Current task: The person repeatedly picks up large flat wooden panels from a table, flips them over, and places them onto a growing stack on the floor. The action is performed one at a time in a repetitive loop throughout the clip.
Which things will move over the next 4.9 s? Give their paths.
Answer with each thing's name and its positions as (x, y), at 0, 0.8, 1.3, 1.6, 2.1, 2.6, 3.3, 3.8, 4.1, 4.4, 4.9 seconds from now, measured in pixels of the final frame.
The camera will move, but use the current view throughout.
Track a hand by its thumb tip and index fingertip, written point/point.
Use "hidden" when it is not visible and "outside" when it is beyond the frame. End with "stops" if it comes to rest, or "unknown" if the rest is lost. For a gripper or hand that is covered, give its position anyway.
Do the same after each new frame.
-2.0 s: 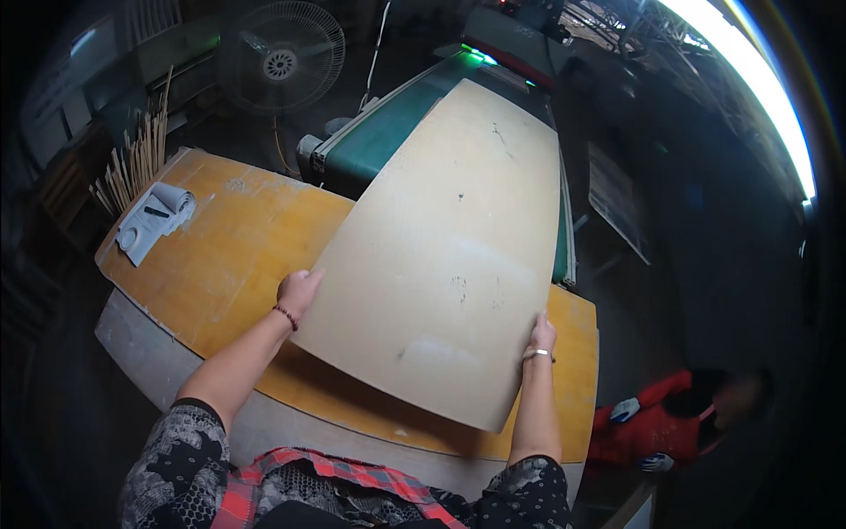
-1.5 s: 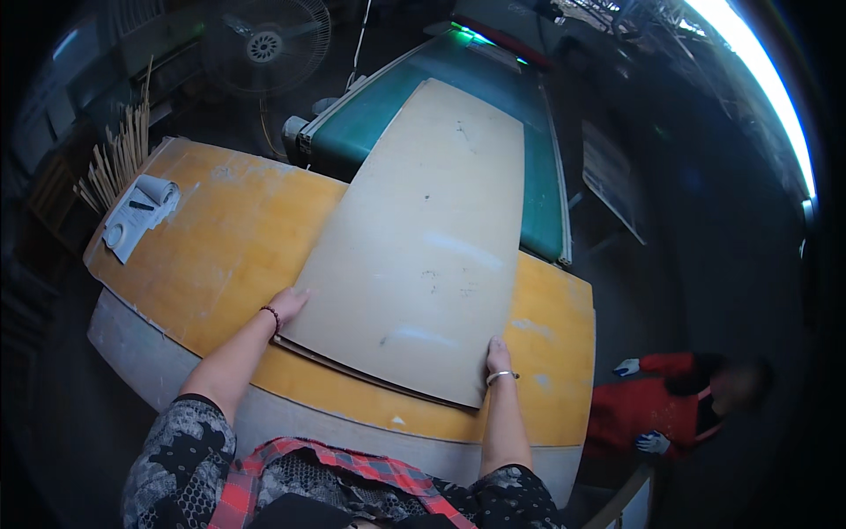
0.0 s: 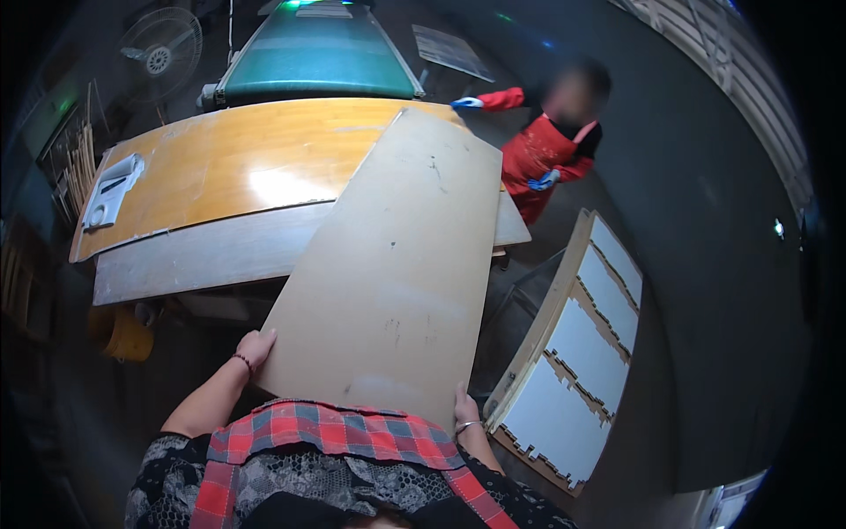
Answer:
tan wooden panel with scuff marks: (397, 271) (410, 209) (495, 227) hidden hidden hidden hidden hidden hidden hidden (585, 355)
plain tan wooden panel: hidden hidden (492, 206) (501, 305) (465, 287) (497, 292) (608, 401) (616, 386) (616, 379) (654, 386) (475, 275)
left hand: (276, 332)/(267, 341) (286, 190)/(284, 197) (470, 302)/(462, 288) (470, 398)/(466, 390) (356, 266)/(364, 249) (353, 245)/(334, 253) (500, 372)/(479, 367) (492, 406)/(488, 394) (498, 408)/(489, 393) (515, 390)/(515, 383) (299, 243)/(302, 250)
right hand: (461, 382)/(449, 390) (402, 345)/(394, 357) (308, 261)/(309, 257) (412, 388)/(416, 376) (413, 401)/(406, 393) (456, 402)/(447, 393) (569, 480)/(553, 481) (594, 463)/(589, 457) (604, 465)/(596, 461) (660, 455)/(652, 444) (481, 372)/(479, 366)

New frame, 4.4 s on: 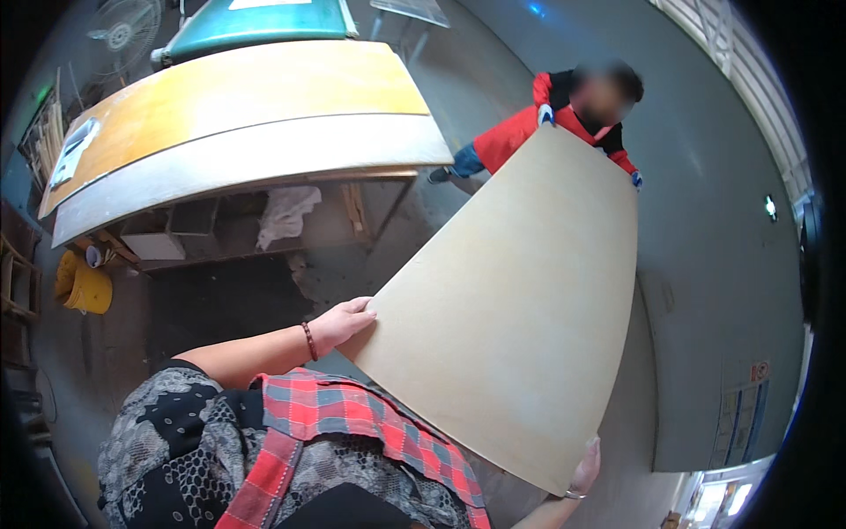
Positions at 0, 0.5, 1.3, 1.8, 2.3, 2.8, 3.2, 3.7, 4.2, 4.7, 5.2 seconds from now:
plain tan wooden panel: (522, 311) (335, 178) (292, 115) (238, 86) (242, 89) (262, 81) (252, 83) (239, 78) (241, 37) (238, 59) (228, 74)
left hand: (375, 313)/(383, 307) (188, 167)/(192, 173) (163, 134)/(160, 143) (125, 121)/(126, 129) (116, 102)/(116, 111) (135, 72)/(132, 76) (129, 97)/(130, 101) (127, 116)/(127, 122) (166, 101)/(166, 109) (181, 121)/(174, 130) (162, 138)/(162, 156)
right hand: (595, 437)/(585, 418) (346, 291)/(350, 287) (369, 209)/(359, 211) (333, 159)/(323, 160) (299, 159)/(292, 171) (309, 158)/(303, 169) (334, 170)/(325, 174) (344, 154)/(333, 153) (334, 45)/(325, 53) (316, 83)/(323, 89) (310, 101)/(315, 114)

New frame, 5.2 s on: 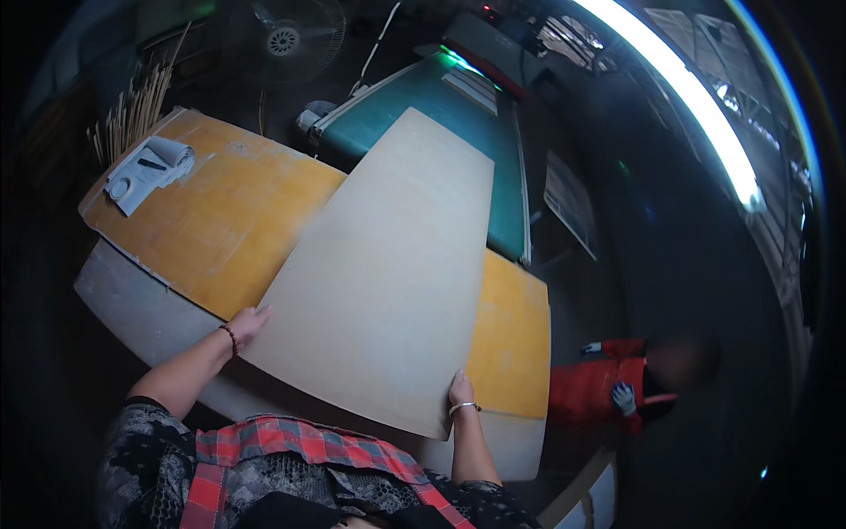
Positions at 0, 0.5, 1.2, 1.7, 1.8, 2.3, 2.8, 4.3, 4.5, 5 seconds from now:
plain tan wooden panel: (390, 271) (348, 356) (387, 436) (424, 431) (425, 422) (454, 353) (347, 478) hidden hidden hidden
left hand: (270, 308)/(261, 316) (180, 419)/(185, 424) (205, 456)/(209, 461) (281, 426)/(285, 435) (281, 402)/(283, 413) (326, 349)/(369, 336) outside outside outside outside
right hand: (459, 369)/(453, 380) (364, 519)/(359, 525) outside outside outside (355, 494)/(339, 484) outside outside outside outside

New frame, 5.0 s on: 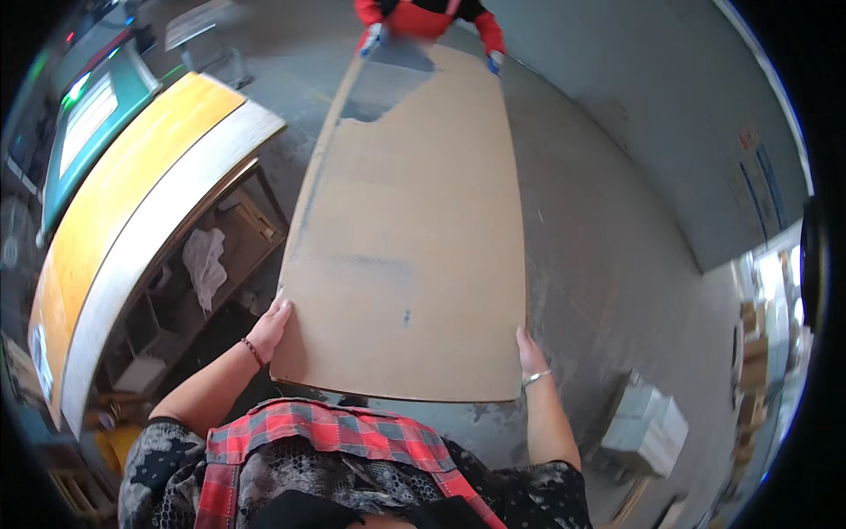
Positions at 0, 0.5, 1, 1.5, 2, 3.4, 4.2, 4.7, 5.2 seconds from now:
tan wooden panel with dark patch: (410, 225) (369, 218) (176, 238) (163, 227) (118, 205) (88, 180) (103, 245) (144, 288) (168, 264)
left hand: (288, 305)/(296, 297) (250, 266)/(262, 277) (131, 280)/(137, 286) (118, 295)/(124, 303) (66, 284)/(71, 290) (74, 249)/(72, 259) (104, 356)/(110, 359) (152, 427)/(161, 425) (130, 356)/(141, 363)
right hand: (522, 327)/(510, 324) (511, 285)/(482, 282) (287, 297)/(287, 297) (261, 251)/(264, 260) (229, 213)/(224, 222) (148, 137)/(159, 135) (180, 241)/(196, 254) (250, 340)/(263, 349) (286, 335)/(283, 344)

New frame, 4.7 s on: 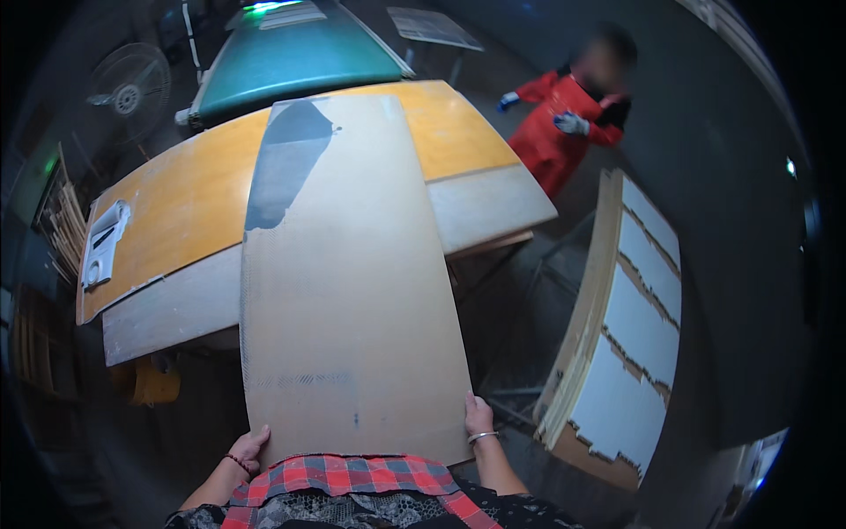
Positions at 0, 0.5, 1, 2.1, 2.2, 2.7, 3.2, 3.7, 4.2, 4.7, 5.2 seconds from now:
tan wooden panel with dark patch: (350, 278) (413, 273) (417, 242) hidden hidden hidden hidden hidden hidden hidden (635, 280)
plain tan wooden panel: hidden hidden hidden (620, 381) (611, 343) (567, 312) (665, 377) (645, 370) (671, 362) (678, 370) (459, 270)
left hand: (267, 426)/(275, 425) (294, 343)/(300, 355) (273, 240)/(275, 251) (563, 412)/(557, 404) (562, 396)/(567, 379) (384, 265)/(387, 280) (503, 289)/(494, 305) (555, 356)/(535, 348) (554, 387)/(544, 392) (541, 350)/(542, 357) (357, 253)/(349, 263)
right hand: (469, 393)/(465, 402) (507, 401)/(488, 405) (440, 382)/(429, 394) (512, 416)/(522, 406) (519, 417)/(530, 410) (529, 426)/(535, 417) (617, 450)/(614, 442) (643, 481)/(635, 483) (651, 444)/(638, 442) (668, 418)/(658, 410) (539, 362)/(531, 358)

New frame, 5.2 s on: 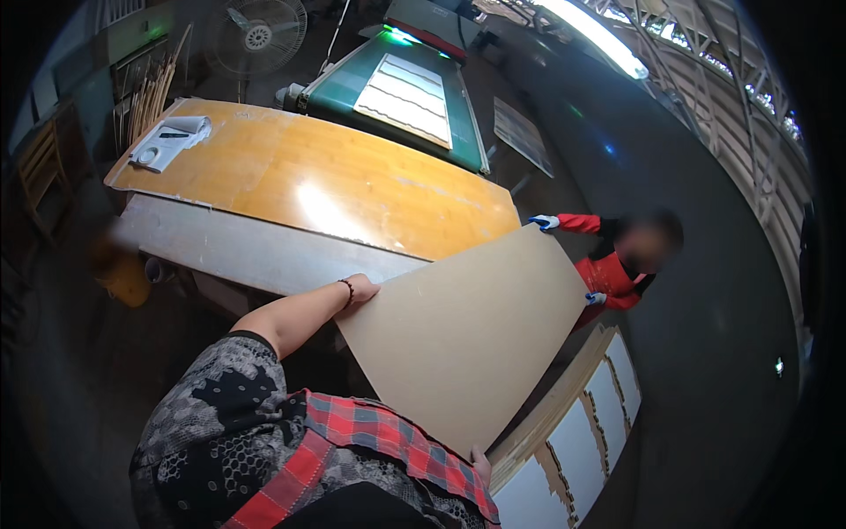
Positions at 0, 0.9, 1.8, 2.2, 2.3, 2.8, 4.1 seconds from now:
plain tan wooden panel: (463, 337) (435, 250) (401, 128) (397, 144) (390, 146) (361, 210) (408, 341)
tan wooden panel bearing white strips: (407, 101) (407, 101) hidden hidden hidden hidden (432, 220)
left hand: (379, 288)/(365, 293) (339, 209)/(330, 216) (332, 140)/(321, 144) (322, 168)/(309, 179) (319, 169)/(306, 181) (246, 269)/(233, 282) (264, 346)/(252, 345)
right hand: (477, 444)/(472, 439) (489, 358)/(473, 353) (457, 164)/(461, 174) (453, 192)/(448, 207) (452, 197)/(448, 212) (424, 302)/(418, 318) (429, 453)/(425, 462)

